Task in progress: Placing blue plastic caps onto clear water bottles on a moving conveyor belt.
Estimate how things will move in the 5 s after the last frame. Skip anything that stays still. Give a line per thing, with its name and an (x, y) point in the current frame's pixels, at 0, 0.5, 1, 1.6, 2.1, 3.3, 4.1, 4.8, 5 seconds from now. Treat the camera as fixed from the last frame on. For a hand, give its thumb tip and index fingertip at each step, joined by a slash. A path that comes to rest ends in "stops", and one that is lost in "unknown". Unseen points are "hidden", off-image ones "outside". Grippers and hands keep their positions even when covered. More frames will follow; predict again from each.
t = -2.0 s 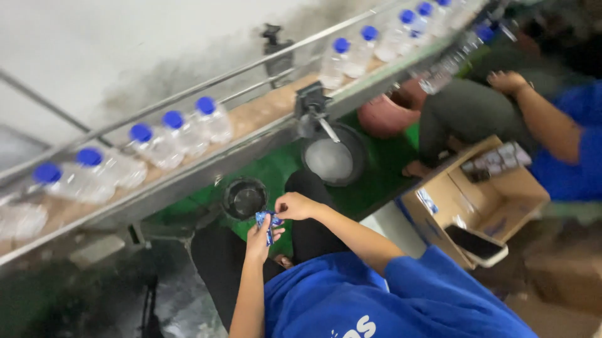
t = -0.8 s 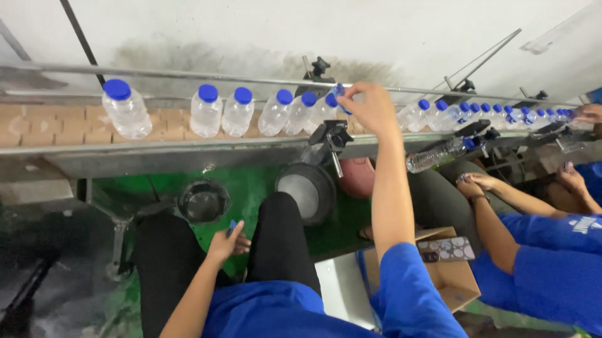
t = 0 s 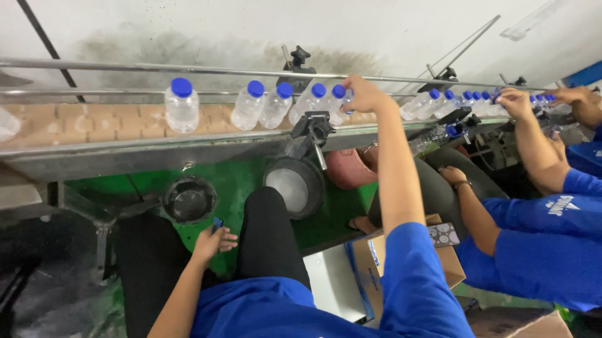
blue label sleeve: (348, 100) (386, 105) (386, 105) (386, 105) (386, 105) hidden hidden hidden hidden
blue label sleeve: hidden hidden (247, 218) (388, 88) (400, 101) (465, 96) stops
blue label sleeve: hidden hidden hidden hidden hidden (232, 207) (230, 95) (486, 93) (486, 93)
left hand: (227, 227)/(228, 229) (231, 228)/(231, 227) (231, 220)/(236, 231) (231, 220)/(236, 232) (223, 227)/(226, 228) (226, 217)/(229, 227) (219, 214)/(225, 223) (225, 232)/(222, 233) (227, 228)/(222, 232)
right hand: (340, 111)/(343, 87) (239, 221)/(239, 210) (239, 216)/(240, 214) (342, 101)/(349, 83) (359, 108)/(370, 81) (228, 211)/(228, 205) (229, 108)/(226, 84) (227, 227)/(222, 223) (223, 218)/(221, 211)

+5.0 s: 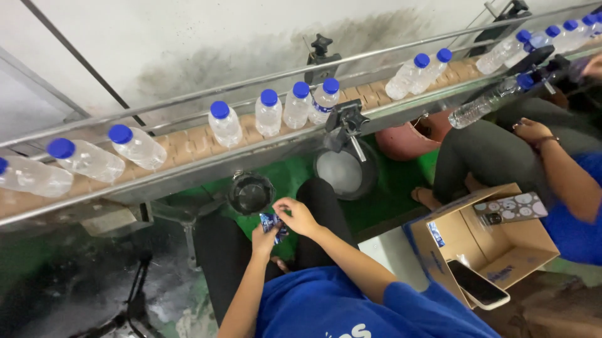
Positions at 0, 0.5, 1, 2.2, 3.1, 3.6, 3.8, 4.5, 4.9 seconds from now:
bunch of blue label sleeves: (273, 225) (271, 238) (278, 242) (278, 243) (285, 231) (287, 217) (282, 205) (268, 206) (277, 210)
blue label sleeve: hidden hidden (250, 98) (307, 105) (537, 35) stops
left hand: (282, 221)/(278, 224) (275, 234)/(279, 233) (286, 232)/(287, 240) (293, 232)/(292, 238) (292, 231)/(295, 227) (292, 213)/(295, 214) (287, 207)/(290, 207) (273, 200)/(278, 209) (281, 203)/(285, 210)
right hand: (276, 213)/(273, 207) (278, 229)/(279, 227) (250, 135)/(253, 128) (301, 116)/(292, 85) (279, 213)/(271, 208) (290, 204)/(286, 198) (291, 205)/(287, 197) (277, 203)/(278, 203) (291, 191)/(290, 189)

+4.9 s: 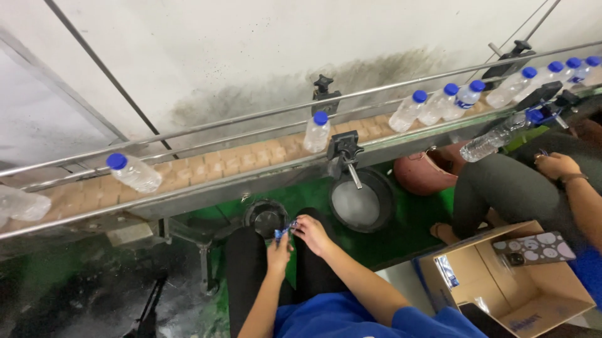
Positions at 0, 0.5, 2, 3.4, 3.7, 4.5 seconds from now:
bunch of blue label sleeves: (281, 238) (290, 231) (293, 247) (281, 248) (284, 250) (275, 248)
blue label sleeve: (293, 225) (287, 217) (268, 139) (363, 130) stops
left hand: (285, 231)/(290, 238) (286, 223)/(299, 235) (306, 247)/(301, 256) (286, 250)/(287, 247) (290, 251)/(291, 251) (278, 237)/(282, 240)
right hand: (295, 219)/(295, 218) (289, 212)/(290, 211) (272, 151)/(264, 135) (282, 234)/(279, 232) (282, 235)/(279, 233) (276, 240)/(275, 231)

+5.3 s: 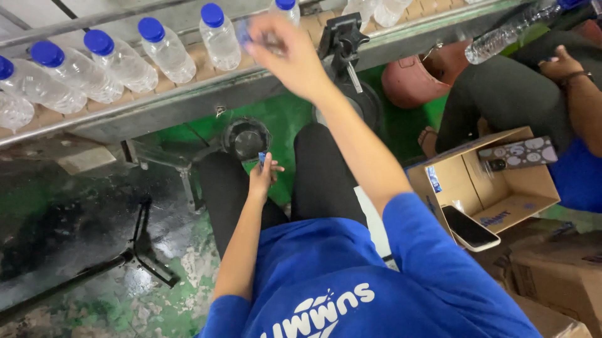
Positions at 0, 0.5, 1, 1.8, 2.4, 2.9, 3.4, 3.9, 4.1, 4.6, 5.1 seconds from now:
blue label sleeve: (245, 34) hidden hidden outside outside outside outside outside outside outside hidden
blue label sleeve: hidden hidden hidden hidden (252, 41) (298, 10) outside stops
blue label sleeve: hidden hidden hidden hidden hidden hidden hidden hidden hidden outside (305, 2)

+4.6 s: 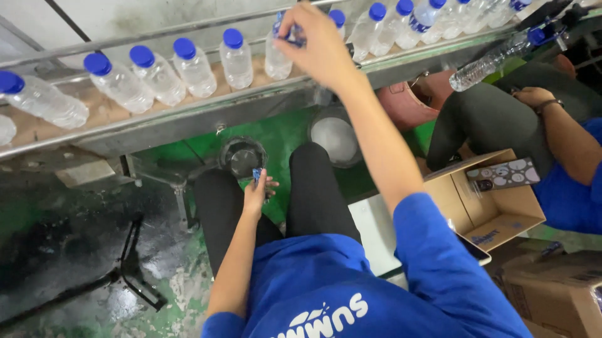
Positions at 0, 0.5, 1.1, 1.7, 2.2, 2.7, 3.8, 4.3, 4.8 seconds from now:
blue label sleeve: (286, 28) (307, 40) (372, 35) (372, 35) (372, 35) hidden hidden hidden hidden
blue label sleeve: hidden hidden hidden (276, 155) (306, 92) (333, 33) hidden hidden hidden
blue label sleeve: hidden hidden hidden hidden hidden hidden (279, 90) (324, 66) (378, 39)
left hand: (264, 170)/(272, 179) (268, 179)/(274, 177) (274, 178)/(272, 178) (268, 167)/(275, 177) (268, 172)/(275, 181) (276, 175)/(278, 179) (272, 172)/(279, 183) (271, 172)/(278, 181) (272, 181)/(275, 181)
right hand: (278, 42)/(284, 39) (310, 51)/(308, 22) (274, 177)/(275, 168) (280, 155)/(278, 153) unknown

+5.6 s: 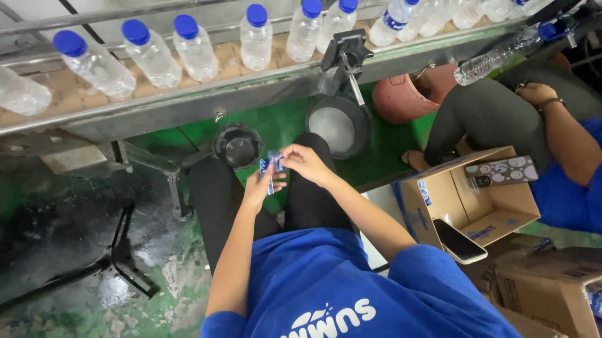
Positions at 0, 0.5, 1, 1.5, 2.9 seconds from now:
blue label sleeve: (277, 161) (254, 12) (278, 34) (322, 37) (322, 37)
left hand: (271, 161)/(276, 168) (273, 161)/(278, 170) (267, 195)/(262, 186) (257, 177)/(266, 183) (277, 181)/(283, 188)
right hand: (280, 160)/(281, 156) (249, 23)/(258, 24) (276, 43)/(273, 11) (276, 205)/(272, 202) (275, 162)/(276, 157)

